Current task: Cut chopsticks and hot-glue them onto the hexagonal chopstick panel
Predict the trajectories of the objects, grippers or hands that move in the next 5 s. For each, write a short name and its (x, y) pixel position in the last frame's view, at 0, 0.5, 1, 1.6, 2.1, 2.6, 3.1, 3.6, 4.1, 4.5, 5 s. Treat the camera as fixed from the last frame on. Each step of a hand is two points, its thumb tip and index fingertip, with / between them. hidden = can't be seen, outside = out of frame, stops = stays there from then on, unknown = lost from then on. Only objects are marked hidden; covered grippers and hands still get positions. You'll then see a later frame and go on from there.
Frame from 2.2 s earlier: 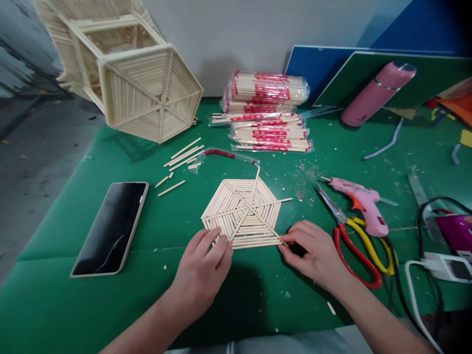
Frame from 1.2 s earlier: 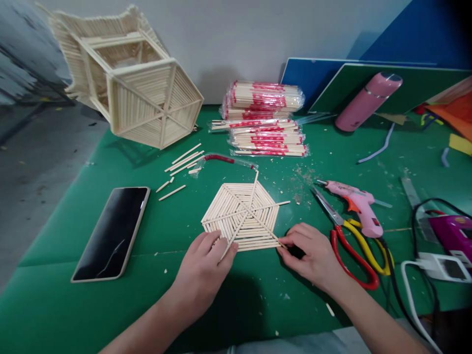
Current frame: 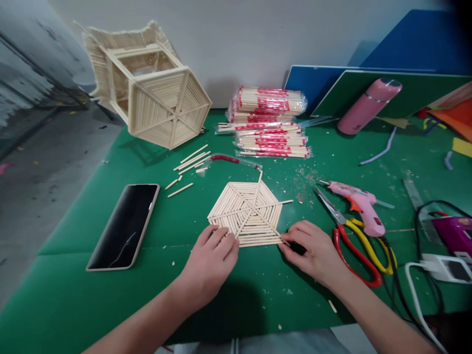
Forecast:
left hand: (231, 252)/(239, 245) (233, 252)/(239, 244) (232, 248)/(239, 244) (234, 249)/(240, 243) (234, 249)/(239, 245) (237, 249)/(243, 243) (225, 255)/(224, 235) (229, 249)/(236, 241) (232, 162)/(224, 169) (251, 150)/(250, 141) (258, 189)/(263, 194)
right hand: (283, 244)/(280, 242) (283, 242)/(281, 242) (284, 244)/(280, 242) (286, 245)/(282, 236) (286, 245)/(281, 241) (391, 224)/(405, 216) (360, 215)/(378, 208) (349, 216)/(361, 201) (303, 216)/(304, 205) (300, 215)/(301, 204) (315, 210)/(306, 192)

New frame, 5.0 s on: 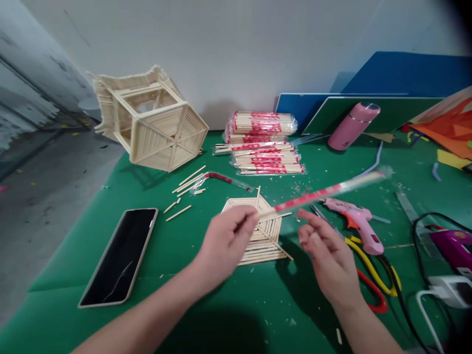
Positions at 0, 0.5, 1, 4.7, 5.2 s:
wooden chopstick: (317, 196) (317, 259) (306, 279) (317, 255) (313, 237)
wooden chopstick: (317, 194) (315, 259) (304, 280) (317, 253) (312, 235)
red and clear chopstick wrapper: (319, 196) (314, 262) (297, 289) hidden hidden
bent red and clear chopstick wrapper: (221, 177) (221, 177) (221, 177) (237, 184) (200, 208)
left hand: (255, 216)/(259, 220) (275, 316)/outside (278, 317)/outside (230, 182)/(235, 179) unknown
right hand: (311, 234)/(301, 216) (298, 274)/(291, 276) (276, 309)/(272, 323) (306, 255)/(293, 261) (302, 238)/(290, 243)

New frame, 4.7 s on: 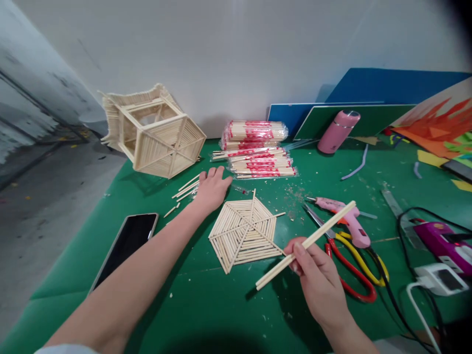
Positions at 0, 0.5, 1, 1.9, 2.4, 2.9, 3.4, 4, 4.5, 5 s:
wooden chopstick: (307, 246) (304, 231) (268, 258) (292, 245) (306, 236) (300, 237) (281, 248) (281, 254) (250, 276) (244, 267)
wooden chopstick: (305, 243) (303, 229) (266, 256) (203, 220) (182, 213) (160, 206) (214, 200) (218, 204) stops
bent red and clear chopstick wrapper: (235, 187) (199, 210) (131, 256) (140, 249) hidden hidden hidden hidden hidden hidden
right hand: (297, 246)/(286, 253) (294, 232)/(284, 238) (257, 260)/(248, 274) (281, 244)/(270, 240) (294, 237)/(283, 232) (287, 240)/(277, 237) (272, 250)/(266, 248) (279, 246)/(276, 253) (294, 269)/(290, 265) (293, 263)/(286, 255)

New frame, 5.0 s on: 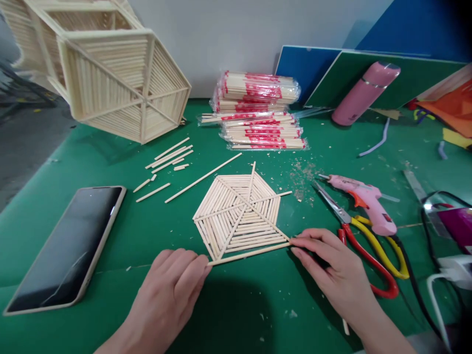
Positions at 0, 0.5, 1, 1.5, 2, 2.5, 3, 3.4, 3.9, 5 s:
wooden chopstick: (236, 258) (236, 257) (236, 256) (236, 257) (236, 256) (236, 258) (236, 258) (238, 258) (240, 256) (244, 252)
left hand: (205, 271)/(209, 270) (197, 271)/(209, 266) (193, 272)/(207, 263) (196, 273)/(207, 265) (198, 275)/(209, 266) (200, 276)/(209, 269) (199, 278)/(208, 268) (200, 276)/(208, 270) (205, 271)/(214, 266) (214, 262)/(224, 263)

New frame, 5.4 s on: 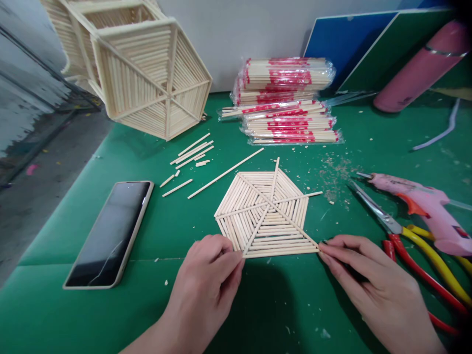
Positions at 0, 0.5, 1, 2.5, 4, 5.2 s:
wooden chopstick: (267, 254) (268, 253) (267, 252) (269, 195) (292, 195) (330, 225)
scissors with red and yellow handles: (399, 232) (399, 232) (399, 232) (392, 228) (309, 258) (320, 276)
left hand: (236, 261)/(247, 263) (236, 262)/(246, 264) (236, 260)/(246, 262) (255, 237)/(253, 244) (266, 233)/(262, 237) (277, 255)/(281, 257)
right hand: (328, 262)/(319, 248) (329, 262)/(319, 248) (328, 262)/(318, 249) (430, 260)/(425, 257) (330, 334)/(315, 248) (330, 320)/(309, 266)

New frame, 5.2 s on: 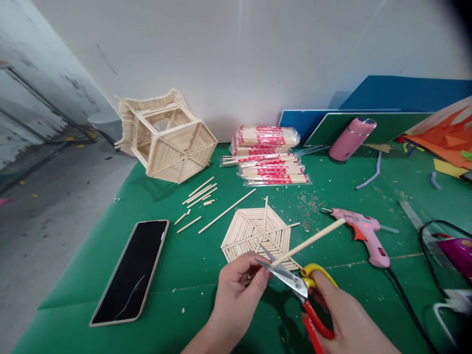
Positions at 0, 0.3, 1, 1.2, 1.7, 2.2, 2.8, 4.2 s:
wooden chopstick: (299, 248) (307, 254) (311, 259) (313, 259) (314, 261) (321, 272) (315, 267) (307, 258)
scissors with red and yellow handles: (304, 289) (305, 294) (309, 300) (308, 299) (309, 300) (314, 312) (312, 306) (308, 296)
left hand: (272, 269)/(274, 270) (278, 277)/(276, 282) (280, 281)/(275, 287) (284, 286)/(280, 289) (279, 284)/(284, 289) (290, 300)/(280, 306) (286, 296)/(286, 306) (283, 284)/(292, 296)
right hand: (311, 320)/(296, 282) (304, 328)/(299, 285) (304, 330)/(300, 287) (306, 331)/(299, 287) (310, 329)/(304, 299) (318, 352)/(300, 296) (312, 345)/(303, 295) (308, 330)/(311, 293)

